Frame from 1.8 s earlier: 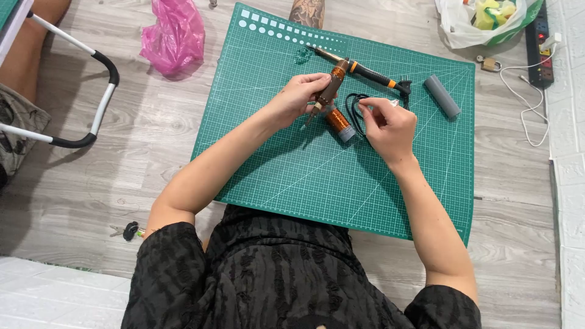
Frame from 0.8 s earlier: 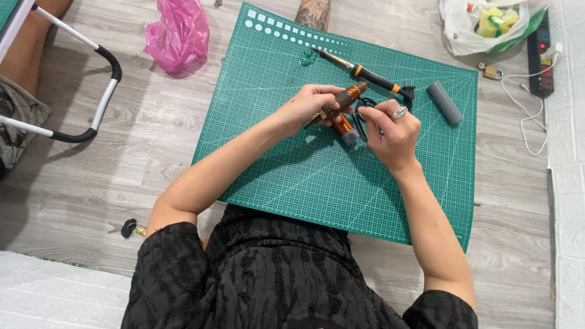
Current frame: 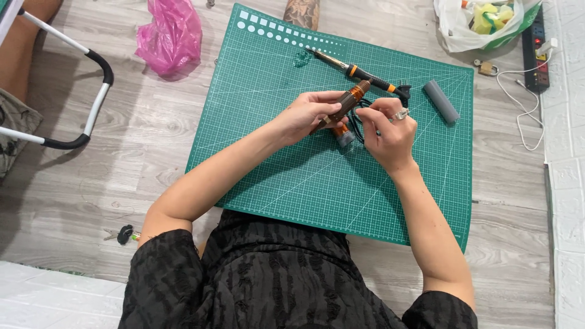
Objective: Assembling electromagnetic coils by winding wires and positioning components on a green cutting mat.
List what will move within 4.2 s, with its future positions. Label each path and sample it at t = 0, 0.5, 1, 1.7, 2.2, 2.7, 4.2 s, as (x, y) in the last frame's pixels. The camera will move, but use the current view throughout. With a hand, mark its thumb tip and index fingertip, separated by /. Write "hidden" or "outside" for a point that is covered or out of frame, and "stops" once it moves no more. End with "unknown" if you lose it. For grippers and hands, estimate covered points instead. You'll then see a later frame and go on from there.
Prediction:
brown motor armature with copper windings: (345, 103) (349, 111) (347, 115) (346, 116) (346, 116) (351, 108) (336, 93)
left hand: (341, 106)/(350, 95) (343, 92)/(355, 97) (340, 106)/(353, 101) (343, 109)/(353, 103) (343, 115)/(354, 102) (339, 110)/(349, 94) (329, 77)/(334, 81)
right hand: (364, 109)/(359, 111) (365, 110)/(360, 110) (365, 112)/(356, 111) (363, 111)/(353, 112) (362, 109)/(353, 110) (378, 101)/(376, 100) (380, 102)/(378, 100)

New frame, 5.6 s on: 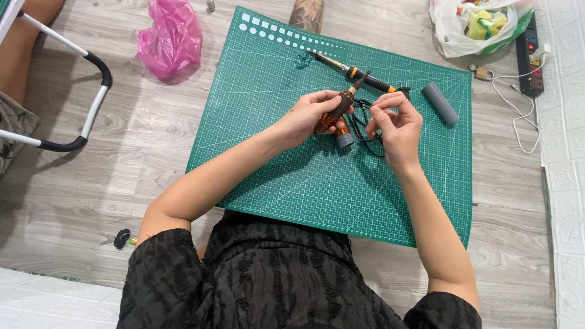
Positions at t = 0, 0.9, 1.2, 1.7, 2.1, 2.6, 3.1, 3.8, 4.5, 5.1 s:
brown motor armature with copper windings: (340, 106) (341, 117) (342, 118) (342, 120) (347, 120) (349, 118) (349, 116) (351, 116) (352, 113) (349, 110)
left hand: (341, 97)/(348, 97) (345, 98)/(355, 107) (338, 117)/(355, 109) (334, 122)/(354, 111) (338, 123)/(358, 108) (338, 123)/(359, 106) (338, 121)/(360, 103) (337, 121)/(362, 102) (335, 118)/(363, 101) (336, 114)/(359, 97)
right hand: (375, 106)/(374, 109) (355, 115)/(356, 114) (353, 115)/(353, 116) (353, 116)/(352, 116) (358, 112)/(359, 113) (372, 106)/(372, 109) (372, 106)/(369, 107) (374, 105)/(370, 103) (379, 106)/(380, 97) (393, 99)/(392, 92)

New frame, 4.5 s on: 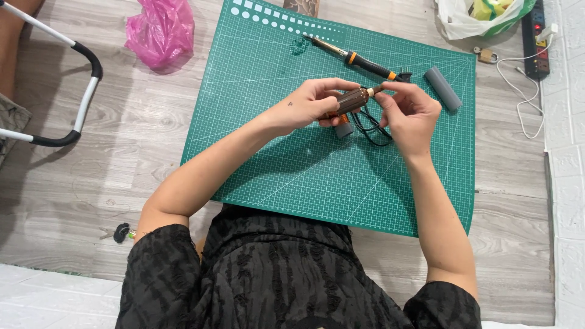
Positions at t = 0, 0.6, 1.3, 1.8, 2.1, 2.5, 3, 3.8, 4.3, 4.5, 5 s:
brown motor armature with copper windings: (351, 101) (348, 97) (341, 98) (335, 96) (333, 95) (332, 95) (334, 94) (311, 67) (313, 77) (313, 74) (309, 77)
gray tube wound with copper wire: (342, 124) (342, 124) (342, 124) (342, 124) (342, 124) (342, 124) (342, 124) (342, 124) (342, 124) (330, 114) (339, 119)
left hand: (334, 106)/(362, 87) (335, 102)/(358, 84) (342, 95)/(348, 87) (332, 84)/(343, 86) (333, 78)/(346, 85) (332, 77)/(346, 86) (336, 78)/(345, 88) (319, 68)/(318, 65) (307, 79)/(321, 68) (312, 79)/(321, 66) (331, 111)/(341, 103)
right hand: (379, 92)/(380, 83) (394, 85)/(393, 77) (378, 93)/(379, 90) (389, 91)/(392, 87) (394, 90)/(394, 84) (393, 90)/(389, 83) (405, 90)/(402, 81) (380, 92)/(378, 93) (335, 129)/(356, 112) (337, 132)/(355, 121) (342, 134)/(356, 121)

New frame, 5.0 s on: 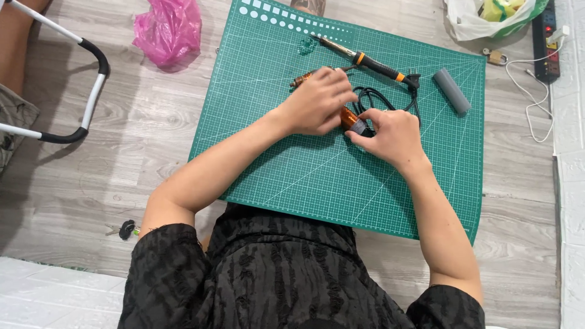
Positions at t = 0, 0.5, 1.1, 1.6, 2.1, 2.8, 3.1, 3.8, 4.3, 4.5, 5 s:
gray tube wound with copper wire: (351, 120) (355, 117) (349, 98) (350, 98) (352, 102) (345, 87) (343, 85) (347, 84) (340, 86) (340, 86) (355, 109)
left hand: (339, 111)/(350, 102) (349, 127)/(370, 103) (357, 107)/(361, 83) (358, 108)/(361, 86) (357, 111)/(362, 89) (355, 95)/(354, 75) (355, 93)/(353, 72) (356, 94)/(360, 64) (352, 91)/(360, 72) (355, 89)/(358, 80) (359, 121)/(362, 103)
right hand: (349, 134)/(363, 121) (355, 128)/(371, 117) (400, 94)/(409, 79) (476, 89)/(503, 62) (428, 111)/(412, 113) (361, 117)/(362, 117) (361, 120)/(360, 123) (362, 126)/(352, 122) (359, 125)/(351, 122) (353, 126)/(346, 125) (377, 112)/(369, 115)

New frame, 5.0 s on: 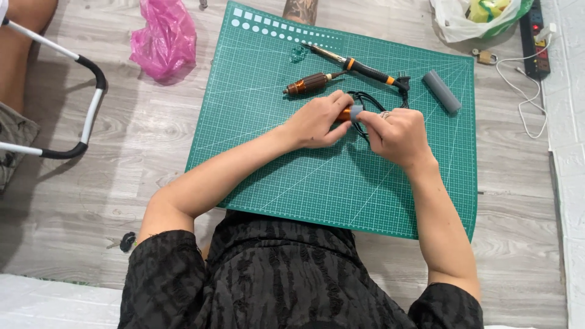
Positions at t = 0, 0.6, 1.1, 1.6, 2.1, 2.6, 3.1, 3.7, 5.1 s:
gray tube wound with copper wire: (346, 113) (347, 120) (347, 127) (348, 121) (346, 116) (346, 107) (348, 111) (350, 125) (348, 110)
left hand: (350, 124)/(353, 108) (353, 131)/(346, 118) (349, 137)/(348, 124) (352, 134)/(356, 113) (352, 128)/(354, 105) (351, 115)/(351, 93) (350, 118)/(353, 97) (353, 133)/(360, 108) (352, 120)/(354, 98)
right hand: (367, 115)/(360, 119) (361, 107)/(363, 114) (359, 109)/(359, 109) (369, 110)/(357, 109) (373, 111)/(361, 116) (364, 114)/(361, 125) (361, 113)/(357, 121) (364, 106)/(363, 105) (364, 115)/(361, 120)

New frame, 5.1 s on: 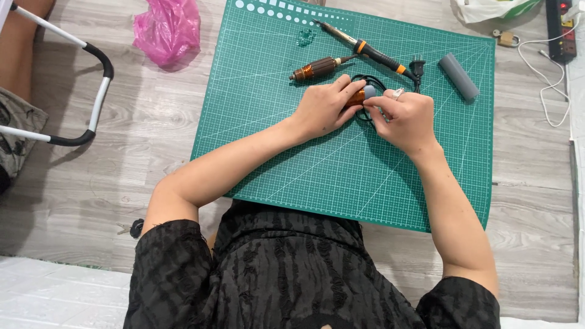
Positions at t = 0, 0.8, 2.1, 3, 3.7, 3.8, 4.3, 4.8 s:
gray tube wound with copper wire: (357, 96) (360, 122) (352, 89) (352, 97) (359, 98) stops
left hand: (361, 107)/(364, 83) (361, 132)/(368, 112) (363, 96)/(364, 72) (359, 104)/(358, 91) (361, 97)/(363, 96) (362, 99)/(362, 98) (364, 108)/(367, 98) (358, 108)/(357, 101)
right hand: (375, 102)/(371, 107) (376, 97)/(375, 96) (373, 104)/(369, 107) (370, 103)/(369, 111) (379, 90)/(376, 94) stops

